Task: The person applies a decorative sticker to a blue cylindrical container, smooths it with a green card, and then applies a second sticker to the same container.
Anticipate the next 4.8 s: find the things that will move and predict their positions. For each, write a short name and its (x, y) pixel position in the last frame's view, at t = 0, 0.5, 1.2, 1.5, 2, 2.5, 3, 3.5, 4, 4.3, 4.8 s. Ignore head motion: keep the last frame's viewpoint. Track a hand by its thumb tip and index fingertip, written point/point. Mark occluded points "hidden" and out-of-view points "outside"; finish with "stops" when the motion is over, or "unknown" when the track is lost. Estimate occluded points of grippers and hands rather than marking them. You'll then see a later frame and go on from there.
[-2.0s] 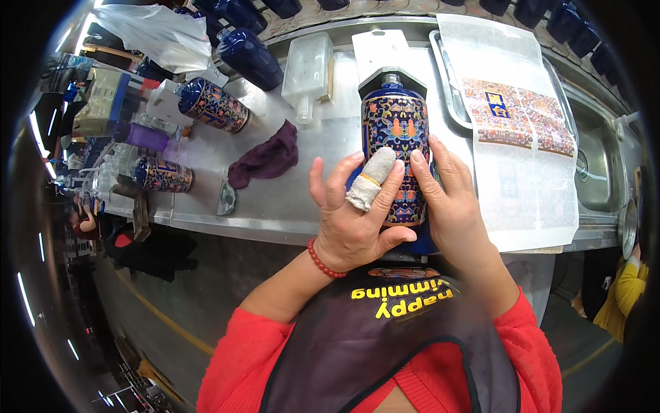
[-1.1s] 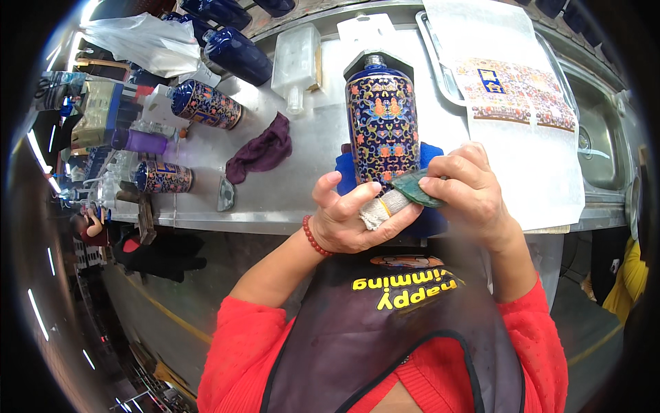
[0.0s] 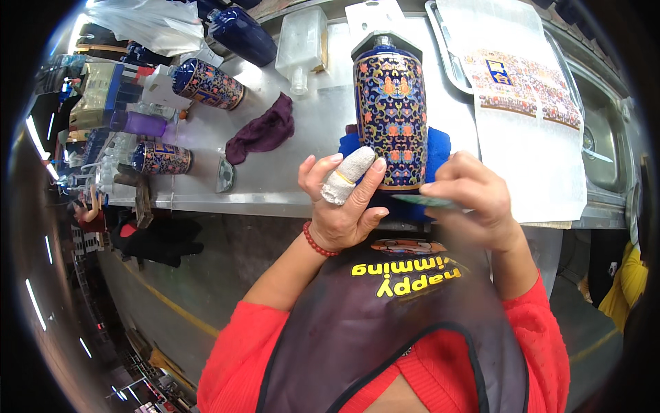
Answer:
green squeegee card: (423, 200) (452, 160) hidden hidden hidden (439, 199) (439, 199) hidden hidden hidden hidden
left hand: (390, 210)/(381, 164) (397, 216)/(377, 151) (400, 217)/(385, 165) (400, 215)/(385, 165) (399, 214)/(379, 162) (401, 213)/(384, 162) (401, 216)/(393, 174) (400, 227)/(388, 177) (419, 208)/(387, 127) (418, 217)/(405, 128) (409, 132)/(426, 78)
right hand: (430, 200)/(422, 178) (462, 147)/(452, 129) (436, 209)/(418, 183) (434, 209)/(419, 178) (424, 216)/(418, 181) (412, 218)/(407, 187) (418, 211)/(407, 184) (423, 208)/(414, 178) (411, 180)/(420, 131) (418, 177)/(430, 121) (422, 178)/(434, 123)

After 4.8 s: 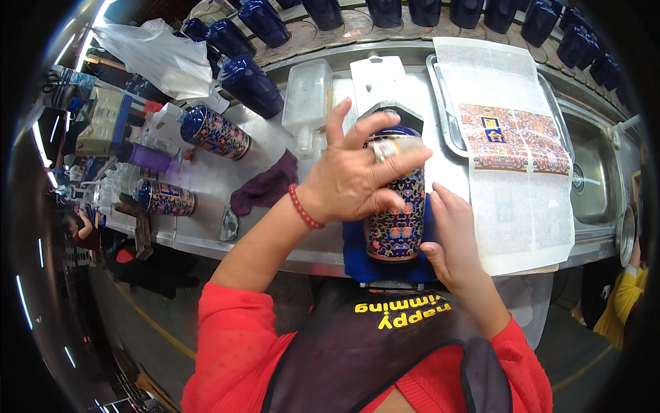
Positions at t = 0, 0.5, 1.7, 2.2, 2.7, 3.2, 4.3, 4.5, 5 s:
left hand: (408, 210)/(426, 153) (408, 191)/(420, 148) (402, 197)/(390, 136) (400, 208)/(389, 145) (410, 199)/(392, 137) (409, 209)/(387, 135) (416, 267)/(394, 173) (427, 270)/(418, 193) (390, 271)/(377, 230)
right hand: (418, 244)/(431, 193) (439, 227)/(447, 187) (403, 186)/(410, 139) (403, 195)/(408, 146) (402, 194)/(410, 144) (400, 194)/(411, 142) (408, 230)/(428, 171) (411, 231)/(430, 176) (427, 191)/(421, 182)

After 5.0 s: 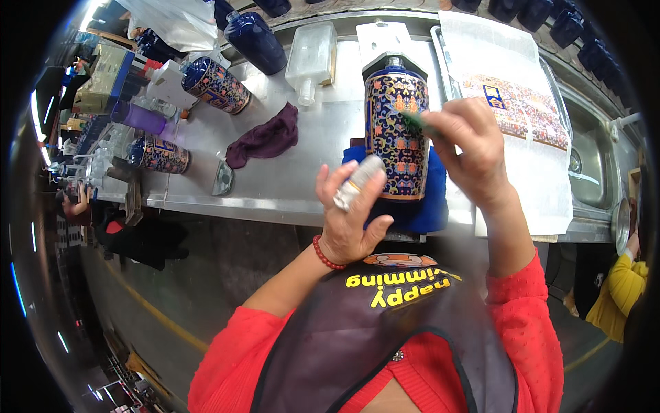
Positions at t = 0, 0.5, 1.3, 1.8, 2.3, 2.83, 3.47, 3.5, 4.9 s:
green squeegee card: (416, 122) (434, 198) (442, 182) (404, 157) (440, 62) (399, 171) (464, 107) (469, 113) (406, 107)
left hand: (391, 219)/(379, 173) (393, 224)/(370, 155) (417, 221)/(416, 167) (404, 203)/(384, 131) (401, 201)/(367, 130) (404, 205)/(369, 134) (390, 123)/(408, 89) (391, 117)/(411, 86) (402, 197)/(408, 159)
right hand: (432, 131)/(428, 116) (428, 210)/(431, 189) (442, 168)/(442, 166) (416, 166)/(415, 148) (433, 69)/(438, 57) (414, 150)/(410, 138) (462, 97)/(463, 94) (468, 106)/(468, 103) (427, 118)/(420, 103)

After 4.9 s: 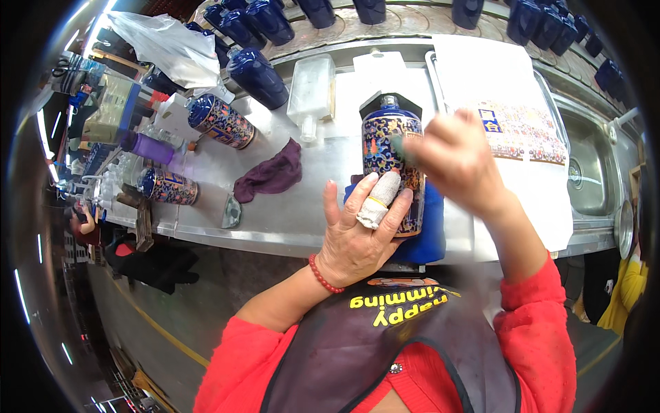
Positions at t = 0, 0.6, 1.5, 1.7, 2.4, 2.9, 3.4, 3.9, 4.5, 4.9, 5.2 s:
green squeegee card: (400, 148) (435, 110) (413, 258) (440, 148) (425, 118) (397, 108) (390, 185) (447, 154) (444, 160) (465, 174) (475, 189)
left hand: (402, 229)/(405, 195) (411, 232)/(403, 189) (408, 234)/(371, 174) (404, 238)/(368, 176) (406, 235)/(373, 174) (409, 237)/(383, 181) (403, 238)/(379, 188) (404, 254)/(400, 188) (377, 174)/(383, 120) (414, 169)/(427, 125) (411, 141)/(423, 108)
right hand: (421, 156)/(413, 144) (417, 111)/(415, 89) (424, 252)/(413, 241) (436, 163)/(434, 145) (426, 130)/(429, 120) (402, 113)/(411, 116) (397, 192)/(394, 179) (441, 144)/(441, 141) (441, 147)/(441, 149) (468, 160)/(464, 159) (483, 175)/(478, 165)

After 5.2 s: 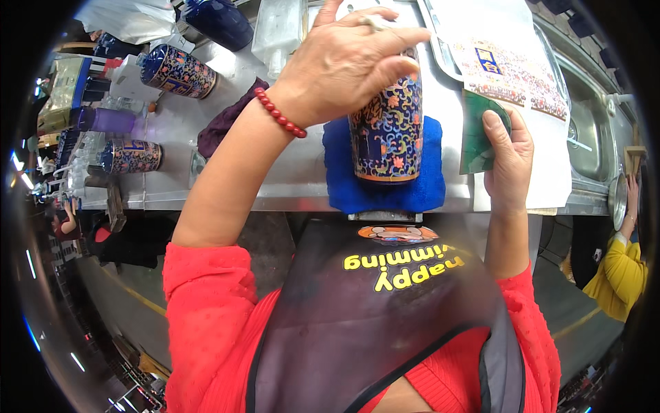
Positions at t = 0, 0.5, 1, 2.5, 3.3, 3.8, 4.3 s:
green squeegee card: (480, 130) (471, 157) (467, 156) (412, 184) (405, 192) (416, 201) (411, 177)
left hand: (408, 67)/(422, 32) (380, 156)/(384, 107) (374, 209)/(384, 178) (384, 176)/(380, 102) (384, 182)/(379, 105) (396, 186)/(367, 99) (399, 182)/(365, 98)
right hand: (490, 115)/(482, 103) (478, 142)/(469, 135) (474, 141)/(465, 134) (428, 190)/(422, 182) (417, 200)/(410, 194) (430, 206)/(425, 196) (408, 172)/(414, 161)

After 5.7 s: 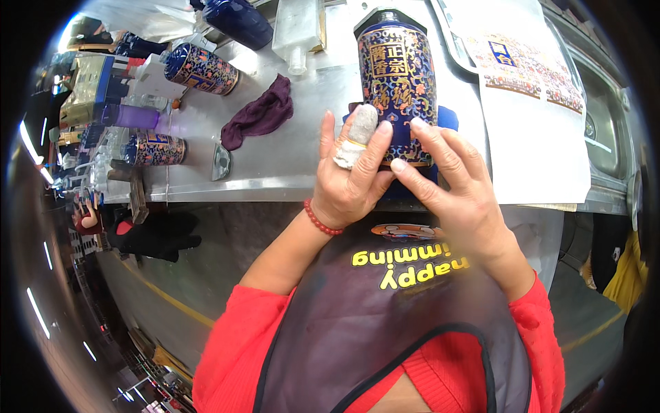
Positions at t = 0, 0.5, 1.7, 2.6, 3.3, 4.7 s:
left hand: (393, 167)/(385, 126) (401, 167)/(387, 115) (403, 166)/(375, 111) (409, 166)/(383, 107) (400, 179)/(415, 167) (399, 184)/(413, 158)
right hand: (422, 194)/(405, 166) (439, 188)/(421, 166) (439, 182)/(419, 161) (457, 176)/(438, 155) (463, 180)/(443, 151) (444, 183)/(427, 162)

